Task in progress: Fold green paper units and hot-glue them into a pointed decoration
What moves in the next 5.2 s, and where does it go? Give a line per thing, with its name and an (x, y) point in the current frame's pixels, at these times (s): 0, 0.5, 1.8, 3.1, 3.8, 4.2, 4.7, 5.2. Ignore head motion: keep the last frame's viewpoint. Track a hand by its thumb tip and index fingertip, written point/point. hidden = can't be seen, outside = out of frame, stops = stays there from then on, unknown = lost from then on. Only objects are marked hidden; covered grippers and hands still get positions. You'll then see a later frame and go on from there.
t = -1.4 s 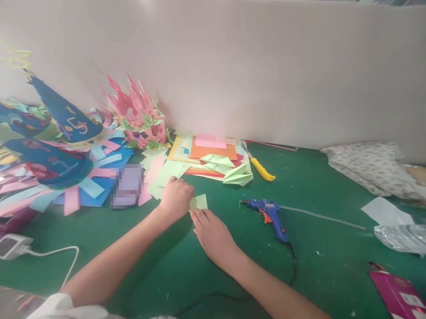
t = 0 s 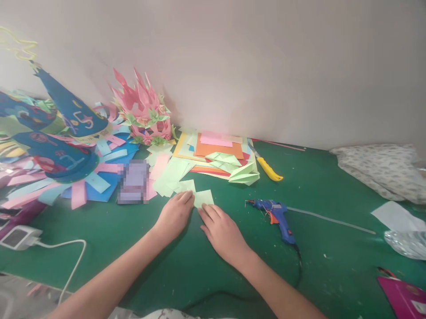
folded green paper triangle: (244, 177) (244, 177) (230, 215) (221, 222) stops
left hand: (190, 205)/(195, 204) (191, 203)/(201, 202) (191, 205)/(195, 210) (198, 208)/(196, 205) (205, 214)/(202, 201) (207, 216)/(204, 201) (207, 215)/(205, 201) (207, 213)/(204, 208)
right hand: (205, 223)/(197, 210) (259, 180)/(250, 173) (229, 212)/(231, 210) (219, 212)/(214, 204) (218, 215)/(212, 207) (219, 213)/(210, 208) (221, 213)/(211, 205) (221, 215)/(214, 208)

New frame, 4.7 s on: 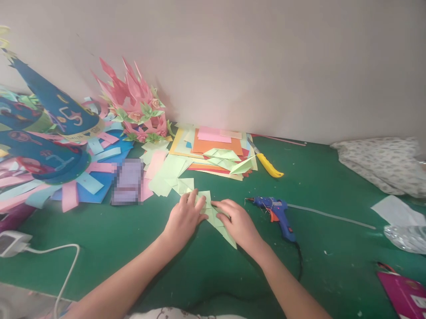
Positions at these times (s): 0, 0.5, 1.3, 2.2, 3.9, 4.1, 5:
blue hot glue gun: (276, 210) (276, 210) (276, 210) (276, 210) (275, 208) (273, 208) (237, 207)
left hand: (205, 214)/(203, 200) (205, 212)/(203, 207) (208, 212)/(203, 205) (211, 220)/(204, 202) (206, 210)/(207, 208) stops
right hand: (220, 212)/(209, 204) (220, 214)/(213, 207) (220, 214)/(212, 210) (217, 222)/(210, 216) (268, 215)/(278, 216) (268, 213)/(276, 214) (241, 215)/(240, 208)

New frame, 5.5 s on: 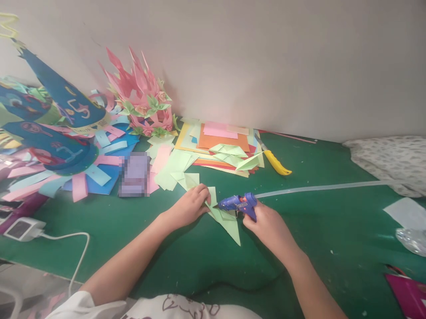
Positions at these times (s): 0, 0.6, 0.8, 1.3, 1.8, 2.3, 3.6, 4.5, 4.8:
folded green paper triangle: (228, 220) (228, 220) (228, 220) (228, 220) (228, 220) (228, 220) (228, 220) (224, 213) (224, 213)
blue hot glue gun: (242, 205) (242, 207) (243, 208) (250, 214) (265, 199) stops
left hand: (210, 207)/(209, 205) (209, 207)/(209, 205) (209, 207)/(209, 204) (209, 206)/(211, 201) (209, 206)/(213, 203) (210, 207)/(209, 204) (209, 207)/(210, 204) (214, 214)/(212, 207) (213, 212)/(213, 208)
right hand: (250, 213)/(248, 212) (252, 217)/(249, 216) (252, 218)/(249, 217) (248, 221)/(251, 220) (255, 208)/(265, 198) (260, 204)/(267, 197) (262, 200)/(275, 195) (225, 226)/(216, 213) (225, 226)/(215, 214)

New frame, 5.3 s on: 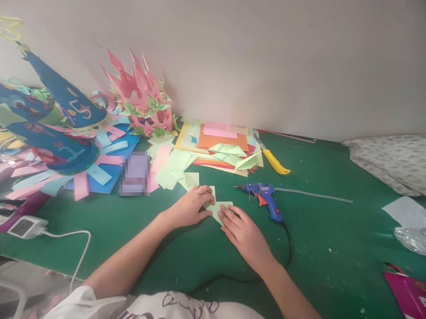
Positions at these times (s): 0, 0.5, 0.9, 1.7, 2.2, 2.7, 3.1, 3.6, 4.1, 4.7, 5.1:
chain of folded green paper units: (210, 192) (211, 191) (211, 190) (210, 192) (207, 191) (189, 170) (182, 161) (185, 165) stops
folded green paper triangle: (222, 211) (223, 210) (223, 210) (223, 210) (223, 210) (216, 200) (208, 191) (212, 199) (210, 198) (210, 198) (206, 196)
folded green paper triangle: (248, 161) (248, 161) (248, 161) (248, 161) (248, 161) (248, 161) (248, 161) (248, 161) (248, 161) (243, 188) (231, 212)
left hand: (212, 212)/(215, 206) (214, 203)/(213, 204) (213, 202)/(213, 205) (214, 203)/(218, 191) (215, 206)/(212, 196) (206, 191)/(206, 189) (199, 184)/(202, 176) (195, 194)/(205, 197) (207, 199)/(207, 202) (200, 196)/(206, 200) (200, 194)/(207, 196)
right hand: (224, 224)/(214, 213) (224, 225)/(215, 213) (224, 226)/(215, 213) (221, 227)/(213, 213) (221, 228)/(214, 214) (209, 224)/(206, 205) (201, 217)/(202, 198) (239, 183)/(226, 176) (261, 162)/(248, 151) (248, 191)/(241, 172) (230, 205)/(229, 204)

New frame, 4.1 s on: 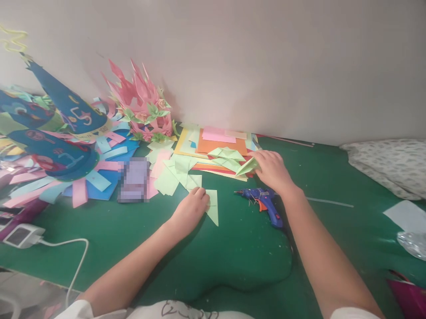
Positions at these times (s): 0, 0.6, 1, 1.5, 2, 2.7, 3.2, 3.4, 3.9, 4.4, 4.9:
folded green paper triangle: (212, 205) (212, 205) (206, 202) (205, 203) (204, 201) stops
folded green paper triangle: (248, 166) (242, 194) (231, 218) (231, 223) (223, 224) (216, 221) stops
left hand: (207, 205)/(207, 208) (200, 202)/(206, 206) (199, 200)/(207, 202) (198, 199)/(202, 201) (194, 202)/(203, 202) (198, 206)/(206, 200) (200, 208)/(205, 199) (201, 208)/(206, 201) (205, 210)/(203, 207) stops
right hand: (260, 167)/(247, 156) (247, 198)/(240, 178) (230, 211)/(229, 210) (226, 207)/(229, 214) (218, 206)/(221, 214) (213, 206)/(214, 207) (215, 209)/(212, 201) (216, 211)/(212, 203) (217, 213)/(211, 206) stops

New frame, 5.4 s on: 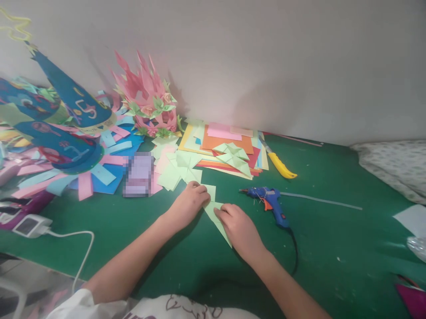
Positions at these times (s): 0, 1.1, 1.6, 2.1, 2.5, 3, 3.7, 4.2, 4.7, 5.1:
blue hot glue gun: (270, 199) (268, 200) (254, 198) (239, 204) (239, 206) (240, 211) (243, 214) (258, 195) stops
left hand: (205, 199)/(205, 207) (203, 201)/(206, 202) (202, 205)/(204, 202) (200, 206)/(204, 202) (200, 206)/(204, 202) (200, 206)/(204, 202) (205, 204)/(208, 196) (206, 204)/(210, 204) stops
right hand: (220, 214)/(213, 217) (271, 207)/(275, 206) (254, 207)/(253, 213) (239, 215)/(236, 212) (240, 216)/(235, 208) (241, 222)/(233, 213) (241, 221)/(240, 222) (253, 202)/(256, 206) (259, 198)/(262, 197) (221, 226)/(211, 214)

